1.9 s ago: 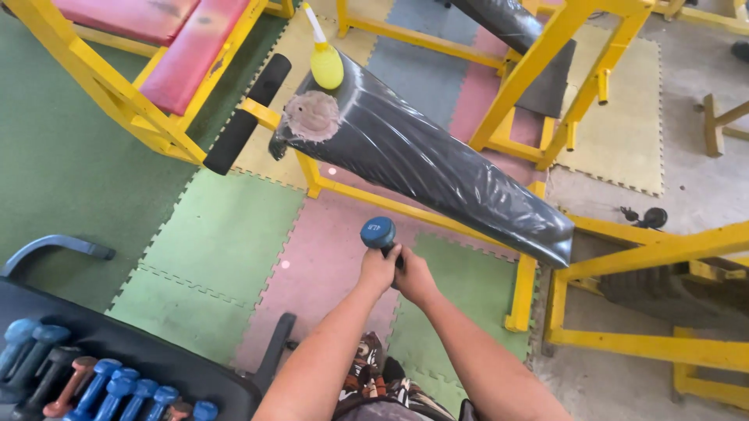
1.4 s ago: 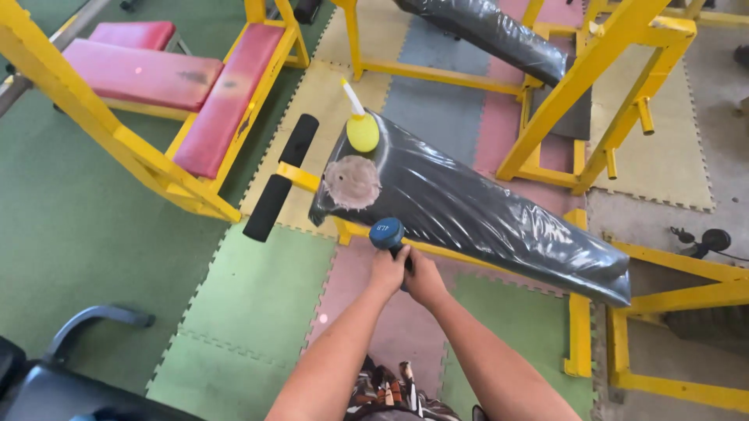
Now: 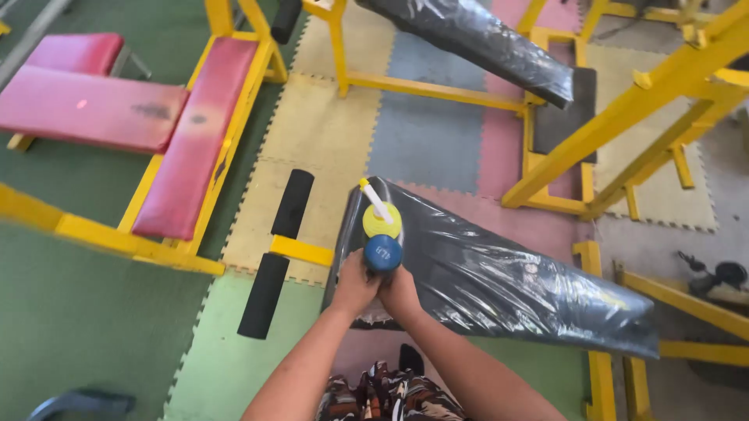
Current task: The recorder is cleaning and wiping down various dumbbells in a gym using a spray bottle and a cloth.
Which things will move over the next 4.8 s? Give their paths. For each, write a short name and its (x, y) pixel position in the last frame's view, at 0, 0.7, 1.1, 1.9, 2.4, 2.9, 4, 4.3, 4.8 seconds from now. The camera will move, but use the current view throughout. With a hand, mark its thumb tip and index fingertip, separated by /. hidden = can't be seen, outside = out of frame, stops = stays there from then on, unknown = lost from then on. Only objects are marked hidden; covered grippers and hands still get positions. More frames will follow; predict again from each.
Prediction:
blue dumbbell: (382, 260) (367, 258) (367, 262) (358, 250) (349, 250) (346, 259) stops
yellow spray bottle: (380, 216) (380, 216) (380, 216) (369, 202) (392, 230) (349, 305) (300, 336) stops
left hand: (381, 271)/(374, 252) (357, 282)/(369, 234) (367, 279)/(377, 246) (369, 259)/(365, 222) (353, 268)/(362, 228) (345, 274)/(364, 238) (333, 274)/(368, 237) (337, 262)/(371, 245) (336, 265)/(368, 245)
right hand: (374, 274)/(381, 262) (355, 275)/(365, 263) (348, 273)/(363, 259) (363, 201)/(375, 178) (396, 228)/(410, 227) (367, 282)/(383, 284) (314, 296)/(321, 293) (309, 299)/(316, 295) (319, 302)/(326, 298)

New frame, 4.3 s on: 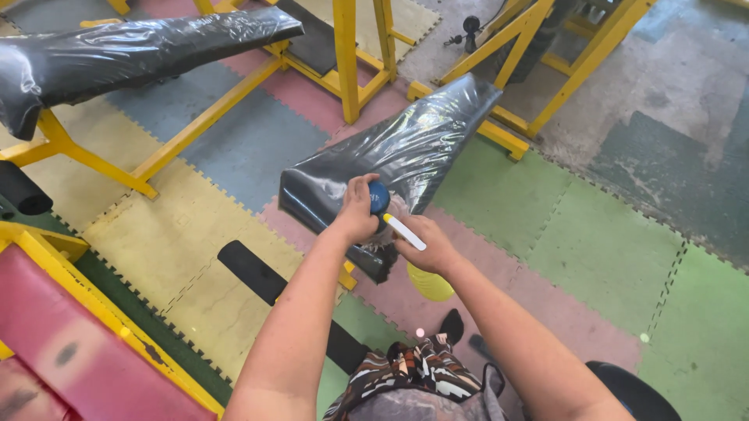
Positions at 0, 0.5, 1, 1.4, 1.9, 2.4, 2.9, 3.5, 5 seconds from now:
blue dumbbell: (377, 203) (376, 204) (379, 198) (375, 186) (371, 178) (372, 179) (379, 186) (378, 205) (388, 204)
yellow spray bottle: (427, 268) (425, 273) (428, 234) (382, 163) (341, 156) (332, 154) (336, 165) stops
pinkish-grey cloth: (396, 210) (396, 210) (396, 210) (396, 210) (396, 210) (396, 210) (399, 219) (430, 199) (411, 182)
left hand: (371, 216)/(376, 176) (374, 216)/(375, 178) (392, 205)/(379, 176) (392, 189)/(374, 176) (388, 181)/(369, 167) (389, 183)/(370, 168) (398, 204)/(374, 168) (388, 219)/(377, 180) (402, 222)/(351, 168)
right hand: (398, 245)/(397, 238) (401, 242)/(401, 236) (405, 210)/(399, 200) (363, 148)/(368, 136) (334, 162)/(322, 147) (334, 169)/(317, 129) (392, 201)/(388, 186) (430, 199)/(435, 202) (408, 158)/(390, 169)

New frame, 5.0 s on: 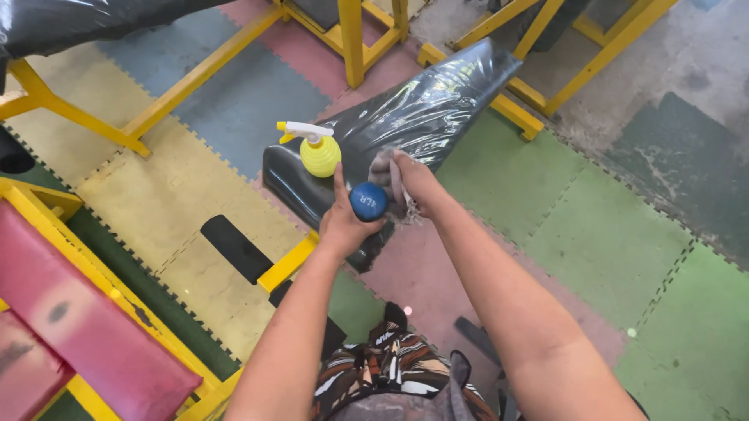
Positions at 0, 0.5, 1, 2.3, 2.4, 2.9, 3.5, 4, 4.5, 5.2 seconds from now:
blue dumbbell: (369, 203) (362, 199) (356, 195) (373, 197) (376, 197) (381, 211) (386, 207) (379, 209) (371, 210) (363, 215)
pinkish-grey cloth: (393, 185) (344, 202) (369, 192) (384, 200) (386, 198) (401, 220) (397, 224) (370, 192) (395, 227) (379, 192)
left hand: (383, 223)/(331, 162) (356, 226)/(326, 173) (358, 209)/(366, 172) (375, 185)/(378, 179) (375, 185)/(375, 179) (378, 179)/(381, 179) (388, 180)/(381, 190) (359, 193)/(369, 193) (362, 185)/(369, 191) (363, 179)/(363, 197)
right hand: (397, 153)/(377, 163) (336, 216)/(353, 187) (358, 195)/(369, 188) (376, 197)/(388, 197) (383, 190)/(390, 198) (425, 197)/(412, 196) (404, 189)/(394, 193) (359, 197)/(376, 193) (415, 197)/(400, 198) (370, 191)/(385, 191)

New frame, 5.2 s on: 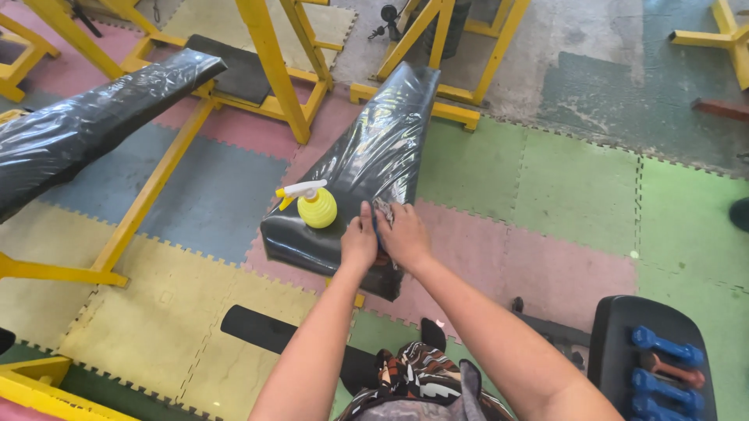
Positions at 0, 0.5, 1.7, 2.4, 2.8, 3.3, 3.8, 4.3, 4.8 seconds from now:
blue dumbbell: (378, 237) (385, 232) (382, 226) (383, 238) (399, 264) (372, 221) (381, 222) (381, 227) (381, 233)
pinkish-grey cloth: (384, 212) (403, 228) (398, 233) (396, 258) (418, 276) (411, 251) (404, 227) (364, 218) (384, 215)
left hand: (366, 206)/(369, 223) (374, 205)/(371, 227) (369, 205)/(368, 216) (363, 214)/(364, 217) (395, 264)/(387, 265) (393, 226)/(368, 193) (398, 235)/(374, 202) (390, 231)/(376, 204) (405, 243)/(358, 200)
right hand: (378, 213)/(389, 208) (405, 197)/(394, 206) (390, 198)/(388, 207) (398, 223)/(377, 238) (390, 242)/(388, 254) (369, 246)/(368, 226) (398, 242)/(396, 212) (363, 209)/(371, 195) (380, 189)/(388, 202)

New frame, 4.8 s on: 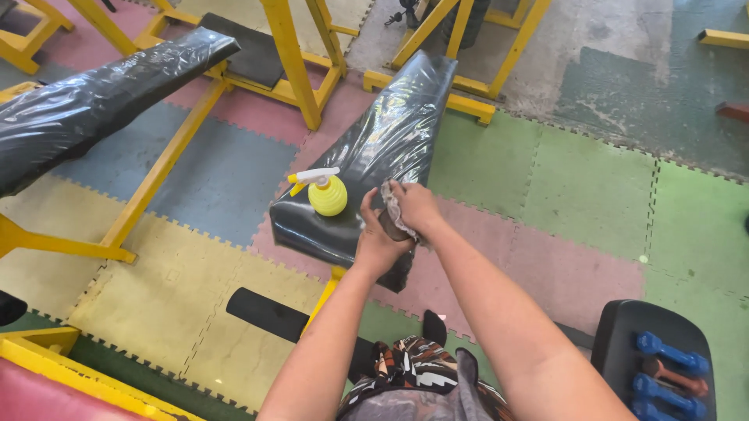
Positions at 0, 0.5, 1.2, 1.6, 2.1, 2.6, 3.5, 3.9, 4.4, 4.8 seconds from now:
pinkish-grey cloth: (394, 208) (439, 226) (377, 209) (400, 203) (397, 218) (397, 217) (364, 220) (370, 207) (404, 197) (407, 209)
left hand: (415, 238)/(370, 191) (411, 249)/(386, 182) (410, 230)/(376, 192) (415, 236)/(378, 173) (397, 249)/(376, 176) (401, 241)/(367, 186) (408, 233)/(388, 205) (413, 231)/(368, 204) (408, 233)/(381, 200) (401, 245)/(388, 202)
right hand: (392, 181)/(399, 195) (426, 204)/(416, 208) (374, 205)/(387, 201) (392, 187)/(403, 193) (390, 197)/(400, 200) (387, 192)/(399, 198) (364, 206)/(365, 199) (363, 188)/(377, 197) (396, 167)/(389, 181) (403, 176)/(394, 195)

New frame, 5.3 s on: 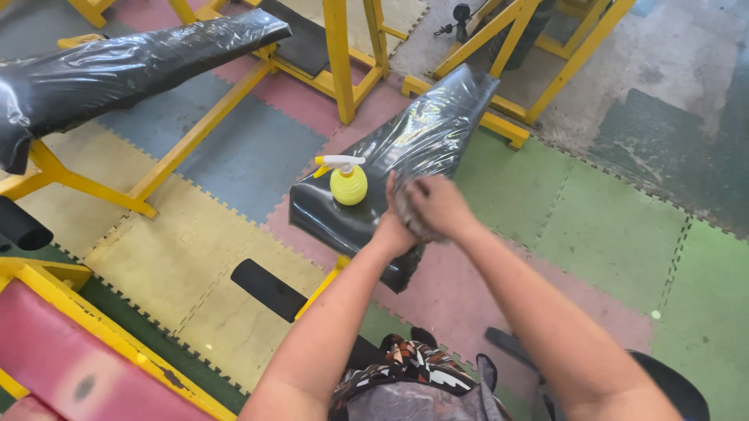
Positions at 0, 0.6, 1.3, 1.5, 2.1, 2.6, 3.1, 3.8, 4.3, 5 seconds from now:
blue dumbbell: (407, 214) (416, 217) (425, 220) (422, 219) (414, 215) (410, 216) (406, 218) (399, 221) (384, 236) (385, 228)
pinkish-grey cloth: (412, 210) (406, 203) (426, 207) (428, 206) (429, 214) (390, 208) (410, 204) (417, 232) (401, 249) (422, 229)
left hand: (435, 232)/(383, 174) (433, 238)/(394, 176) (455, 235)/(401, 197) (446, 235)/(407, 212) (436, 239)/(403, 197) (419, 233)/(406, 206) (425, 238)/(392, 204) (417, 238)/(382, 202) (399, 250)/(372, 213) (382, 259)/(368, 228)
right hand: (411, 187)/(413, 185) (405, 194)/(415, 196) (421, 181)/(422, 191) (423, 179)/(424, 190) (419, 185)/(422, 199) (391, 200)/(400, 196) (402, 178)/(400, 194) (408, 208)/(392, 223) (387, 218)/(377, 226) (406, 215)/(422, 195)

